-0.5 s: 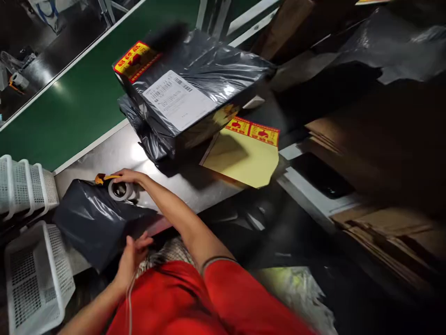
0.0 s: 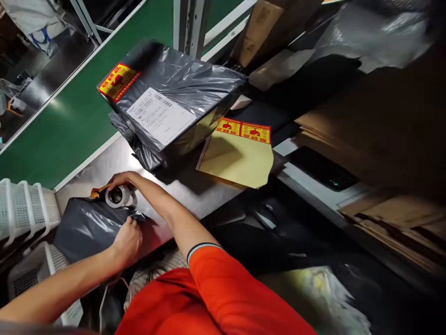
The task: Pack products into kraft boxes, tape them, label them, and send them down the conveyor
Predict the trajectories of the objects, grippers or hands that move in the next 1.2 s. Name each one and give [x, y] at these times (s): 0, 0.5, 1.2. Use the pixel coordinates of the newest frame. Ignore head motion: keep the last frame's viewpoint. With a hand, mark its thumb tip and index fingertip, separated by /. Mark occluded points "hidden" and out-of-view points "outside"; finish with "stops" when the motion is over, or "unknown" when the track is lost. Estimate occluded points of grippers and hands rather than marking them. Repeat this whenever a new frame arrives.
small black plastic-wrapped parcel: [91, 229] [94, 237] [96, 240]
yellow tape dispenser with tape roll: [114, 195] [128, 195] [143, 265]
left hand: [137, 246]/[141, 232] [125, 224]/[118, 215] [83, 264]/[89, 231]
right hand: [106, 190]/[110, 191] [125, 193]/[122, 190] [145, 259]/[147, 242]

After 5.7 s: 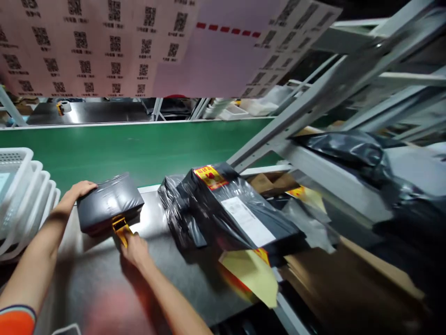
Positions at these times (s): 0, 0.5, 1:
small black plastic-wrapped parcel: [110, 205] [108, 233] [104, 249]
yellow tape dispenser with tape roll: [123, 233] [170, 296] [128, 297]
left hand: [99, 186]/[96, 190] [100, 236]/[90, 242] [109, 264]/[113, 276]
right hand: [123, 248]/[123, 233] [175, 291]/[168, 273] [133, 316]/[126, 279]

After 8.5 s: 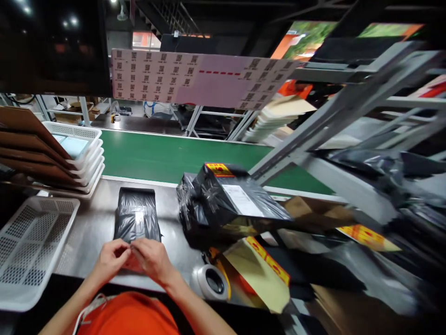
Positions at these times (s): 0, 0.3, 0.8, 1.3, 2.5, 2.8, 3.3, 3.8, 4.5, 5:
pinkish-white shipping label: [133, 260] [131, 262] [132, 264] [137, 263] [133, 260] [135, 260] [134, 258] [139, 270] [136, 273] [136, 274]
left hand: [130, 250]/[132, 254] [130, 250]/[133, 253] [133, 250]/[132, 254] [137, 247]/[135, 252] [134, 250]/[135, 255] [136, 246]/[134, 252] [135, 248]/[136, 254] [140, 253]/[136, 260] stops

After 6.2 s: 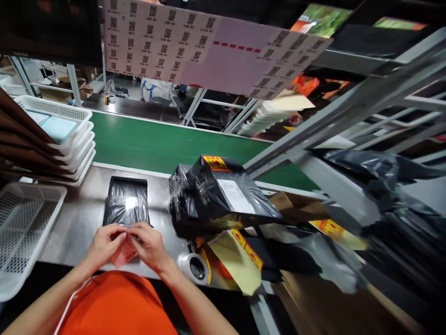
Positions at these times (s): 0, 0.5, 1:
pinkish-white shipping label: [124, 249] [116, 264] [115, 267]
left hand: [127, 233]/[131, 235] [125, 238]/[130, 243] [126, 242]/[129, 249]
right hand: [130, 234]/[124, 233] [128, 238]/[125, 238] [129, 243]/[128, 246]

